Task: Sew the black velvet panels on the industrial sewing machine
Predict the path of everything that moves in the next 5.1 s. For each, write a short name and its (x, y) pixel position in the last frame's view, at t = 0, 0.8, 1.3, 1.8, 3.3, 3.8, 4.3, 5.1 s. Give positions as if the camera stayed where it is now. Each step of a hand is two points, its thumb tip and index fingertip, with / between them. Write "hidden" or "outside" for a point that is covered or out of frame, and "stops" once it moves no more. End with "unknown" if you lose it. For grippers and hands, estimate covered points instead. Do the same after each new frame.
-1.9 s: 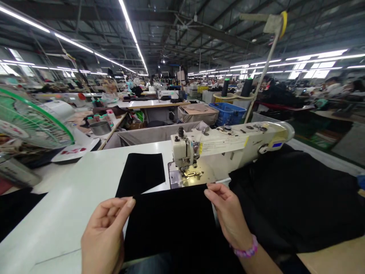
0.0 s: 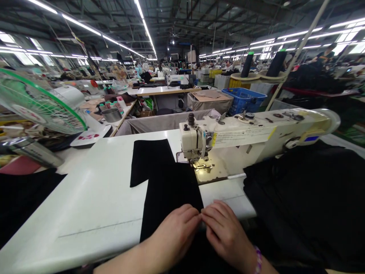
black velvet panel: (171, 196) (168, 162) (160, 159) (140, 178) hidden (156, 134) (156, 134) hidden
black velvet panel: hidden hidden hidden hidden hidden (345, 188) outside (192, 229)
left hand: (196, 227)/(204, 225) (184, 179)/(193, 180) (185, 171)/(191, 168) (171, 188)/(176, 186) unknown
right hand: (212, 224)/(196, 216) (196, 178)/(191, 178) (216, 200)/(211, 191) (278, 201)/(276, 191) (303, 206)/(300, 205) (319, 210)/(313, 210) outside (242, 214)/(223, 188)

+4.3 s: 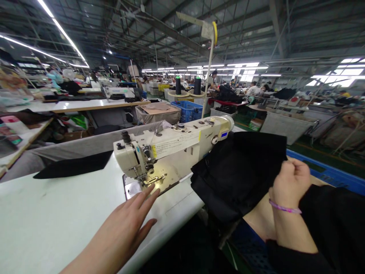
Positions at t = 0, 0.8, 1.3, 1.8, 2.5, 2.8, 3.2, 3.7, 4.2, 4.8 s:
black velvet panel: (251, 167) (118, 258) (122, 261) (125, 263) (121, 253) (114, 258) (117, 260) (106, 273) outside (115, 270)
left hand: (153, 216)/(161, 193) (109, 213)/(118, 197) unknown
right hand: (280, 160)/(272, 156) (164, 214)/(156, 198) unknown

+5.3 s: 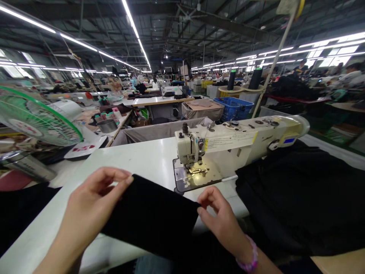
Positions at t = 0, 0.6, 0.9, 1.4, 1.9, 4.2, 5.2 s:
black velvet panel: (154, 217) (169, 219) (172, 210) (173, 207) (167, 186) (152, 171) (152, 171)
black velvet panel: hidden hidden hidden hidden hidden (207, 199) (185, 225)
left hand: (136, 177)/(129, 178) (179, 177)/(179, 176) (183, 172)/(182, 170) (187, 181)/(186, 175) (187, 214)/(197, 206) (187, 180)/(183, 186) unknown
right hand: (199, 209)/(201, 204) (207, 232)/(199, 236) (206, 224)/(200, 227) (209, 227)/(198, 226) (200, 207)/(192, 206) unknown

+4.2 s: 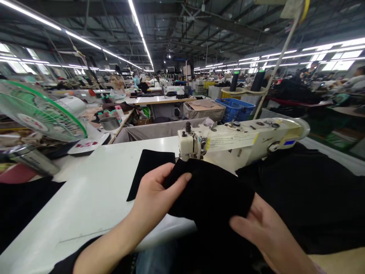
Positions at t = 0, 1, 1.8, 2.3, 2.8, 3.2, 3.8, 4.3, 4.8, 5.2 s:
black velvet panel: (208, 194) (186, 219) (182, 212) (179, 216) (186, 207) (188, 210) (180, 206) (177, 207) (161, 217) (177, 220)

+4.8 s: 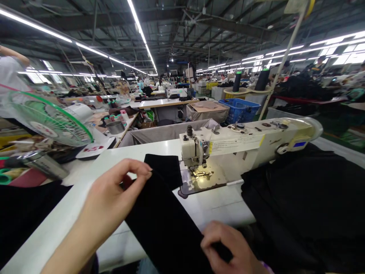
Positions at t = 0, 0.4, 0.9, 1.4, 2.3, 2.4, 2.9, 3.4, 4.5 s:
black velvet panel: (165, 167) (165, 167) (165, 167) (156, 161) (126, 175) (126, 175) (133, 226) (146, 246) (160, 240)
black velvet panel: (163, 225) (180, 227) (176, 216) (173, 213) (170, 174) (170, 171) (165, 176) stops
left hand: (150, 177)/(147, 177) (187, 181)/(187, 182) (188, 172)/(187, 171) (167, 168)/(167, 169) (140, 180)/(139, 178) (140, 181)/(139, 178) (160, 229)/(160, 215) (145, 198)/(140, 201) (129, 207)/(129, 215)
right hand: (210, 241)/(206, 246) (220, 245)/(208, 242) (210, 227)/(201, 226) (213, 230)/(200, 226) (197, 185)/(193, 186) (196, 183)/(192, 184) (197, 211)/(193, 208) (177, 219)/(180, 213) (177, 201)/(180, 205)

